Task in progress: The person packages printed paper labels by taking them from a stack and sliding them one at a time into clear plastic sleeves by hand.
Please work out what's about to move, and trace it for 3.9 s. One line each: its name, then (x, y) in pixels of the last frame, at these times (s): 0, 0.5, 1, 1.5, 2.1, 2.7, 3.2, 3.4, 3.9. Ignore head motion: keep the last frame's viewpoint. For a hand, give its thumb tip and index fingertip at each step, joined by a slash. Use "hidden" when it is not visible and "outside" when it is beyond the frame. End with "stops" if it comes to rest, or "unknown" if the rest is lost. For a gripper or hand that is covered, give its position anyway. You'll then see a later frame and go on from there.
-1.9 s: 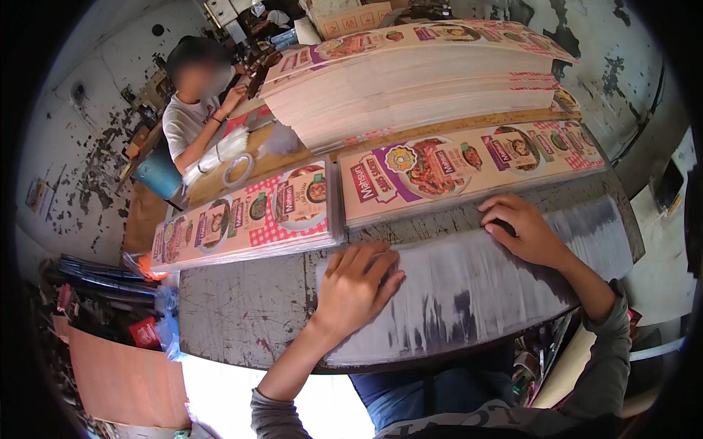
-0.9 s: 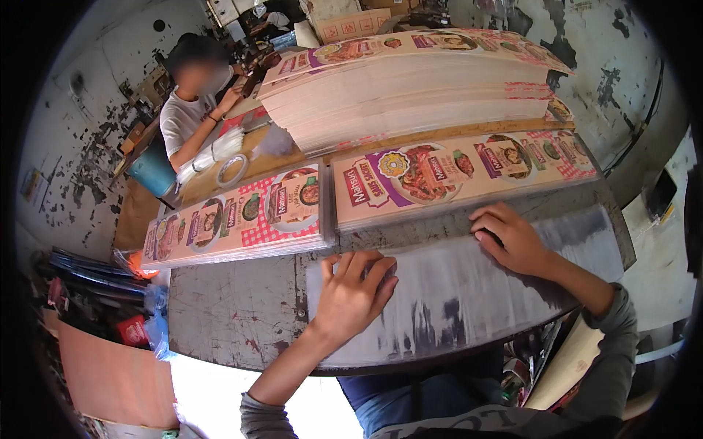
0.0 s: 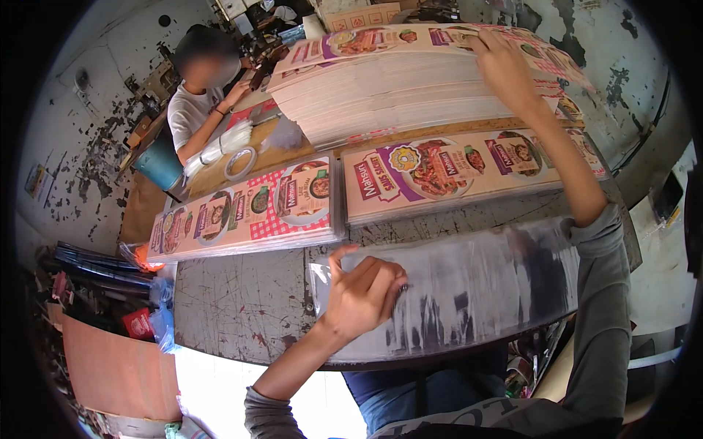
printed paper food label: (426, 36) (454, 111) (438, 173) (375, 166) (364, 207) (492, 203) (492, 215) stops
left hand: (397, 275)/(394, 274) (410, 284)/(403, 283) (406, 284)/(403, 280) (407, 298)/(401, 303) (371, 279)/(358, 278) (315, 280)/(319, 266) (318, 278)/(319, 273) (318, 277)/(317, 263) (317, 273)/(308, 257)
right hand: (481, 56)/(467, 34) (516, 158)/(504, 135) (480, 187)/(479, 137) (441, 154)/(460, 118) (430, 190)/(446, 155) (531, 196)/(535, 173) (534, 208)/(518, 174) (535, 205)/(539, 177) (539, 207)/(539, 179)

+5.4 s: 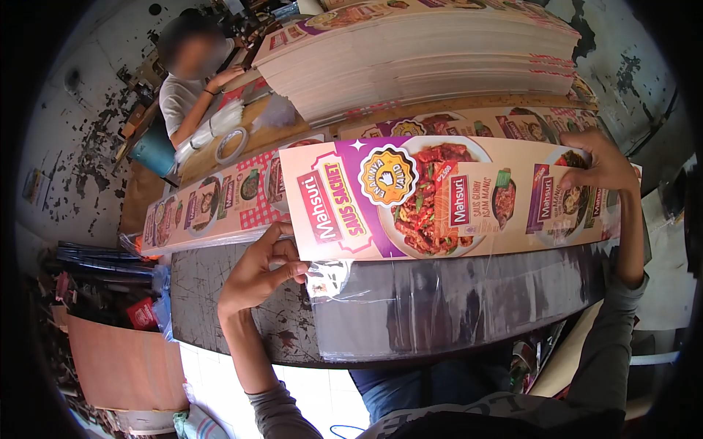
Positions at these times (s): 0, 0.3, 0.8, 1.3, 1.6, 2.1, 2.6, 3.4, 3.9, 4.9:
printed paper food label: (507, 199) (507, 196) (507, 199) (509, 194) (509, 196) (510, 196) (510, 194) (509, 194) (509, 196) (505, 215)
right hand: (564, 190)/(556, 155) (564, 189)/(554, 153) (564, 191)/(562, 158) (565, 188)/(557, 151) (566, 190)/(555, 154) (566, 191)/(559, 158) (565, 188)/(570, 159) (567, 188)/(558, 154) (566, 190)/(552, 152) (555, 203)/(552, 171)

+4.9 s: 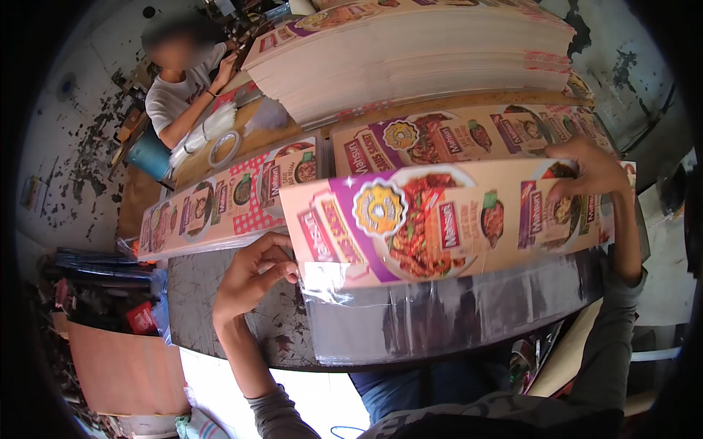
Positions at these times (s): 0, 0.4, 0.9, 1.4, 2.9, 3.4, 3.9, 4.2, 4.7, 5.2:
printed paper food label: (499, 218) (495, 231) (497, 240) (498, 244) (549, 268) (501, 245) (497, 254) (500, 267) stops
clear plastic sleeve: (479, 301) (485, 289) (487, 293) (487, 295) (507, 293) (507, 293) (499, 280) (502, 278) (500, 273) (500, 272)
left hand: (294, 267)/(296, 249) (295, 268)/(292, 243) (308, 275)/(296, 243) (307, 276)/(296, 244) (259, 257)/(245, 232) (410, 301)/(391, 211) (394, 285)/(386, 230) (396, 287)/(391, 242) (393, 284)/(384, 241) (405, 300)/(389, 243)
right hand: (551, 204)/(548, 171) (540, 215)/(543, 187) (540, 221)/(538, 194) (532, 219)/(539, 193) unknown

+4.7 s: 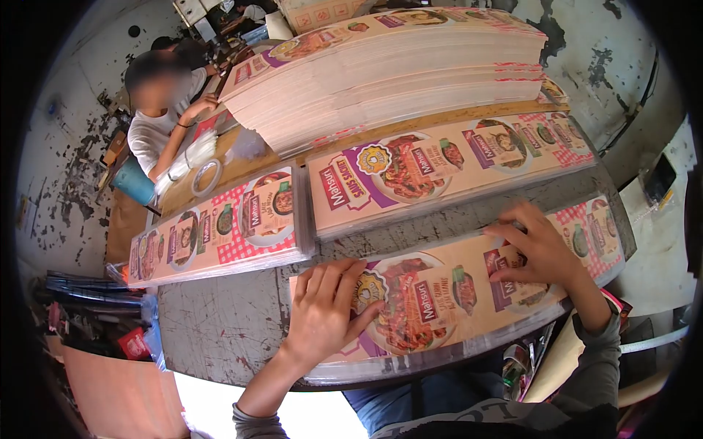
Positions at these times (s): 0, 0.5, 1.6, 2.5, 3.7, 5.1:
left hand: (373, 305)/(360, 266) (386, 320)/(365, 267) (377, 304)/(357, 276) (373, 301)/(358, 277) (366, 294)/(358, 277) unknown
right hand: (493, 281)/(491, 234) (493, 291)/(490, 236) (489, 285)/(508, 241) stops

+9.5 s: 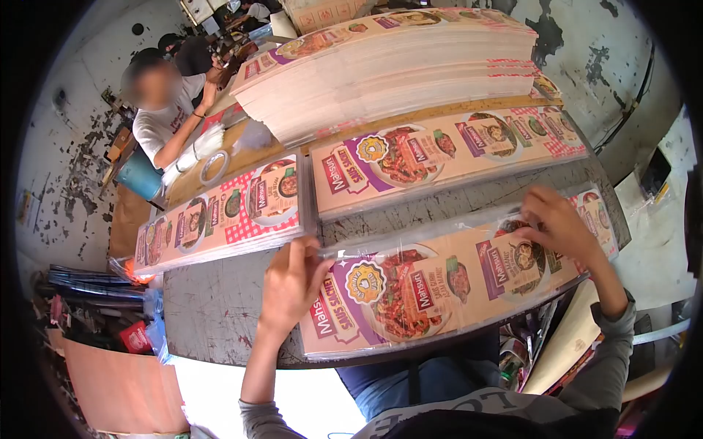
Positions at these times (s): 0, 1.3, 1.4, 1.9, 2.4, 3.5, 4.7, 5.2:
left hand: (330, 264)/(314, 249) (317, 260)/(304, 262) (318, 260)/(303, 263) (317, 262)/(303, 267) (314, 262)/(304, 266) (313, 263)/(303, 265) (295, 269)/(292, 271) (293, 270)/(291, 270)
right hand: (519, 235)/(532, 220) (566, 196)/(577, 198) (566, 196)/(577, 198) unknown

